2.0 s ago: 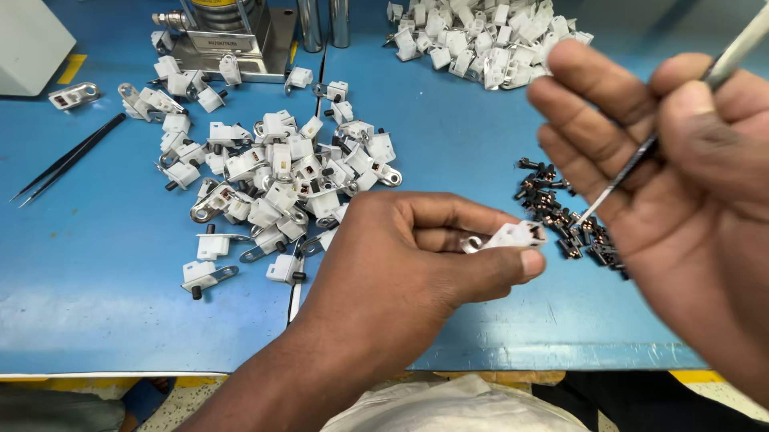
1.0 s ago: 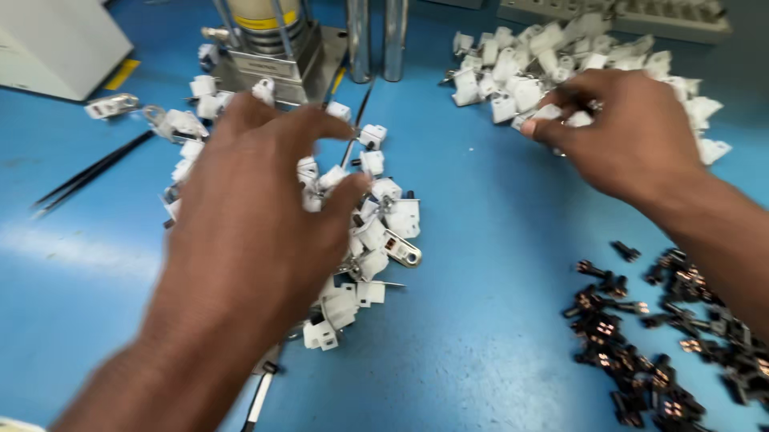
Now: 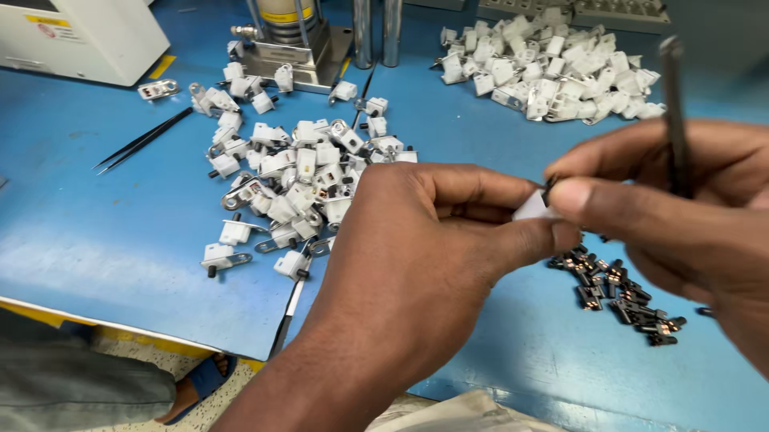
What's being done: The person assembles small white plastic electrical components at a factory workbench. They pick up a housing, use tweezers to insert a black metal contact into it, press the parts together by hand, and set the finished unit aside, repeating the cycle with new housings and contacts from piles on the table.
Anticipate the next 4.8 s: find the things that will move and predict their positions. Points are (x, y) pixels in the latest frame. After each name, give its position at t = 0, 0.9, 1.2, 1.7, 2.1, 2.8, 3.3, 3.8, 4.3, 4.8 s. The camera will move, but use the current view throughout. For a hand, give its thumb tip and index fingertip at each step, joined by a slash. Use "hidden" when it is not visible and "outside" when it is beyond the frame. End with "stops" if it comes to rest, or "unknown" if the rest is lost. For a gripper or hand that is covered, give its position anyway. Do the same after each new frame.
black tweezers: (676, 138) (649, 107) (598, 85) (619, 157) (602, 179) (659, 162) outside outside (739, 226) (733, 152)
white plastic housing: (535, 208) (445, 171) (538, 146) (366, 246) hidden hidden hidden hidden hidden hidden
white plastic housing: hidden hidden hidden hidden hidden (534, 170) (551, 152) (598, 172) (566, 219) (607, 212)
black metal contact: (549, 190) (438, 163) (543, 139) hidden hidden hidden hidden hidden hidden hidden
black metal contact: hidden hidden hidden hidden hidden (576, 182) (664, 176) (633, 158) (586, 215) (632, 203)
left hand: (560, 238)/(548, 225) (456, 189)/(447, 181) (557, 170)/(538, 180) (383, 260)/(383, 251) (540, 125)/(515, 110) (507, 171)/(501, 160) (559, 173)/(552, 151) (619, 190)/(602, 177) (603, 239)/(588, 211) (628, 234)/(606, 222)
right hand: (583, 189)/(587, 182) (639, 52)/(599, 55) (621, 3)/(548, 17) (600, 183)/(592, 173) (569, 213)/(577, 206) (600, 173)/(587, 186) (706, 174)/(684, 183) (682, 149)/(664, 173) (744, 161)/(706, 170) outside/(742, 74)

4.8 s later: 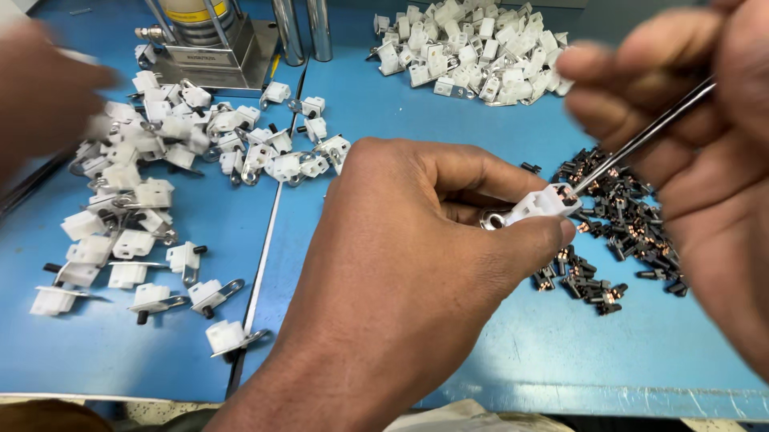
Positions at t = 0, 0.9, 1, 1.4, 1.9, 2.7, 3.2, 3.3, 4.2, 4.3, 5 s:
black tweezers: (649, 134) (508, 177) (528, 198) (567, 127) (592, 145) (635, 124) (564, 62) (536, 57) (512, 195) (501, 195) (493, 195)
white plastic housing: hidden (451, 187) (456, 219) (476, 208) (485, 238) (517, 222) (382, 225) (341, 210) (329, 208) stops
white plastic housing: hidden hidden hidden hidden hidden hidden hidden hidden (426, 262) (420, 278) (413, 269)
black metal contact: hidden hidden hidden (531, 148) (528, 164) (519, 216) hidden hidden hidden hidden hidden
left hand: (563, 227)/(544, 213) (452, 202)/(440, 194) (468, 223)/(460, 228) (492, 225)/(473, 222) (512, 256)/(510, 234) (544, 248)/(533, 231) (399, 231)/(390, 233) (354, 230)/(341, 224) (458, 288)/(440, 280) (468, 294)/(452, 278) (457, 290)/(436, 271)
right hand: (752, 23)/(651, 58) (480, 202)/(485, 212) (500, 208)/(506, 218) (533, 160)/(543, 153) (524, 205)/(553, 210) outside/(590, 56) (532, 72)/(534, 60) (513, 84)/(522, 60) (500, 225)/(510, 205) (491, 220)/(499, 204) (481, 225)/(496, 202)

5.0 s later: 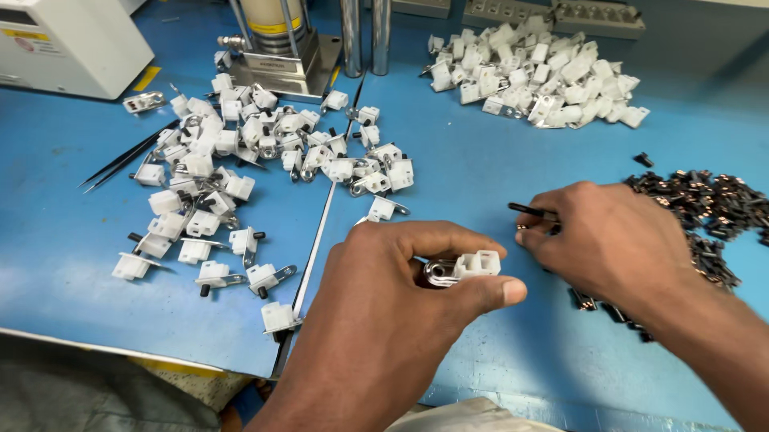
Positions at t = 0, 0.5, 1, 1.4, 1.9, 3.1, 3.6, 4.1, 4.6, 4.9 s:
black tweezers: (537, 212) (608, 179) (737, 219) (684, 225) (656, 184) (596, 191) (658, 187) (685, 126) (620, 136) (580, 130)
white plastic housing: (475, 265) (454, 270) (565, 223) (545, 233) (582, 215) (375, 210) hidden hidden hidden hidden
white plastic housing: hidden hidden hidden hidden hidden (530, 236) (544, 235) (549, 210) (524, 205) (381, 200)
black metal contact: hidden hidden hidden hidden hidden hidden (559, 237) (565, 212) hidden hidden
left hand: (507, 295)/(483, 277) (516, 288)/(476, 272) (602, 230)/(562, 239) (588, 255)/(552, 245) (606, 249)/(582, 237) (552, 254)/(532, 250) (571, 256)/(553, 248) (573, 241)/(548, 233) (544, 225)/(524, 226) (400, 210)/(382, 192)
right hand: (523, 240)/(539, 220) (527, 195)/(531, 185) (598, 197)/(613, 190) (672, 164)/(640, 151) (734, 14)/(612, 77) (572, 221)/(574, 208) (580, 236)/(598, 218) outside/(716, 79) (657, 79)/(630, 81) (555, 156)/(575, 142)

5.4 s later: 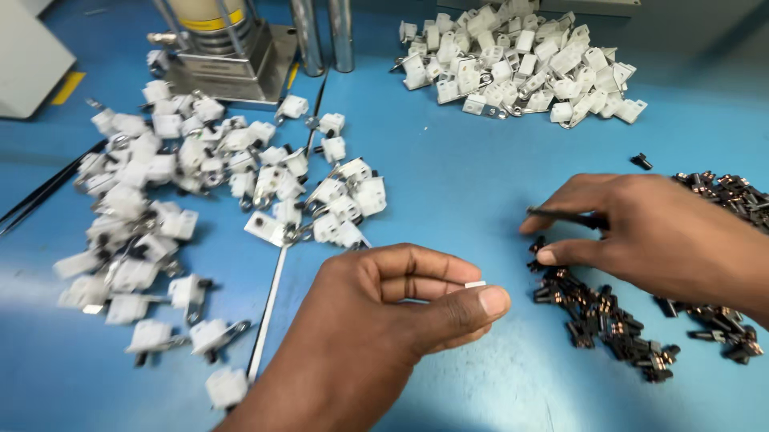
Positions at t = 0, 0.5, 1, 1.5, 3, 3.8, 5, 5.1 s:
black tweezers: (571, 217) (576, 205) (618, 209) (663, 191) (600, 209) (642, 233) (543, 228) (535, 183)
white plastic housing: (476, 286) (494, 326) (511, 278) (516, 294) (304, 279) stops
white plastic housing: hidden hidden hidden hidden (491, 290) (537, 295) (513, 257) (492, 250)
black metal contact: hidden (536, 225) (527, 256) (541, 287) hidden hidden hidden hidden
left hand: (495, 291)/(471, 299) (529, 360)/(499, 333) (547, 300)/(523, 271) (536, 337)/(511, 311) (515, 314)/(499, 305) (563, 338)/(554, 308) (540, 269)/(523, 257) (506, 252)/(492, 253)
right hand: (539, 258)/(543, 236) (542, 223)/(539, 208) (577, 261)/(570, 244) outside/(719, 75) (548, 226)/(554, 221) (574, 263)/(580, 251) (578, 39)/(494, 56) (590, 29)/(530, 30)

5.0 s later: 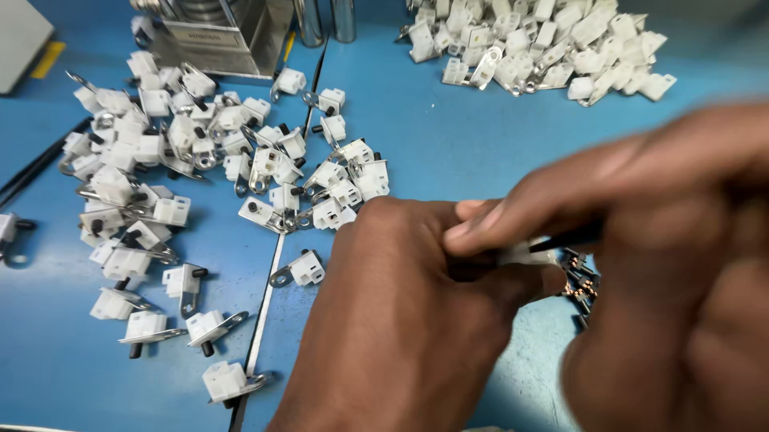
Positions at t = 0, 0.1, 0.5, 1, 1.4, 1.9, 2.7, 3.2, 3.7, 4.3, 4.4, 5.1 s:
black tweezers: (571, 238) (556, 175) (593, 221) (619, 253) (697, 244) (591, 228) (629, 180) (547, 179) (587, 205) (606, 217) (600, 208) outside
white plastic housing: (525, 253) (502, 244) hidden hidden hidden hidden hidden hidden hidden hidden hidden hidden
white plastic housing: hidden hidden (493, 67) (481, 293) (504, 330) (513, 353) (513, 261) (515, 205) hidden hidden hidden hidden
white plastic housing: hidden hidden hidden hidden hidden hidden hidden hidden (451, 68) (515, 326) (529, 332) (555, 295)
black metal contact: hidden hidden hidden (559, 278) (567, 269) (548, 298) (524, 258) hidden hidden hidden hidden hidden
left hand: (556, 269)/(536, 252) (518, 247)/(502, 245) (380, 193)/(344, 186) (513, 310)/(494, 318) (534, 375)/(504, 355) (544, 391)/(534, 357) (554, 285)/(537, 266) (554, 206)/(557, 172) (370, 201)/(343, 177) (563, 362)/(532, 361) (588, 372)/(550, 364) (599, 326)/(580, 297)
right hand: (636, 6)/(520, 28) outside (497, 73)/(502, 41) (559, 292)/(563, 258) (595, 302)/(602, 260) (564, 328)/(580, 276) (748, 82)/(662, 87) outside/(529, 67) (446, 84)/(467, 64) (574, 245)/(577, 219) (568, 244)/(571, 224) (622, 303)/(629, 267)

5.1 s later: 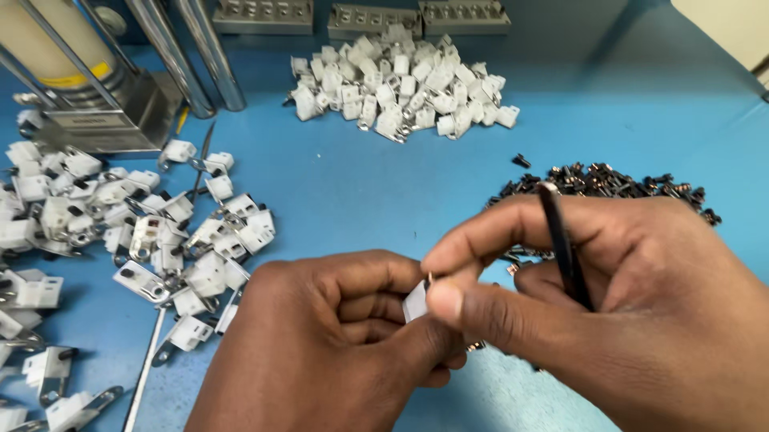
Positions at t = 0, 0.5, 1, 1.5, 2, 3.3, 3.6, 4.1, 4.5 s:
black tweezers: (565, 252) (532, 306) (471, 176) (377, 160) (361, 72) (484, 259) (464, 215) (462, 253) (483, 208)
white plastic housing: (417, 302) (361, 326) (362, 298) (341, 281) hidden hidden hidden hidden hidden
white plastic housing: hidden hidden hidden hidden (360, 104) (358, 342) (347, 342) (346, 364) (379, 326)
black metal contact: (429, 281) (371, 322) (371, 291) hidden hidden hidden hidden hidden hidden
black metal contact: hidden hidden hidden hidden hidden (403, 323) (399, 323) (391, 321) (383, 320)
left hand: (449, 323)/(443, 301) (396, 364)/(403, 341) (402, 348)/(419, 322) (357, 287)/(350, 303) (251, 212)/(228, 221) (398, 378)/(379, 362) (388, 400)/(374, 377) (393, 412)/(376, 382) (422, 391)/(389, 352)
right hand: (459, 298)/(472, 265) (465, 147)/(451, 174) (494, 114)/(456, 137) (360, 73)/(347, 82) (350, 101)/(365, 95) (432, 326)/(436, 296) (421, 316)/(440, 274) (442, 356)/(451, 310) (495, 74)/(492, 86)

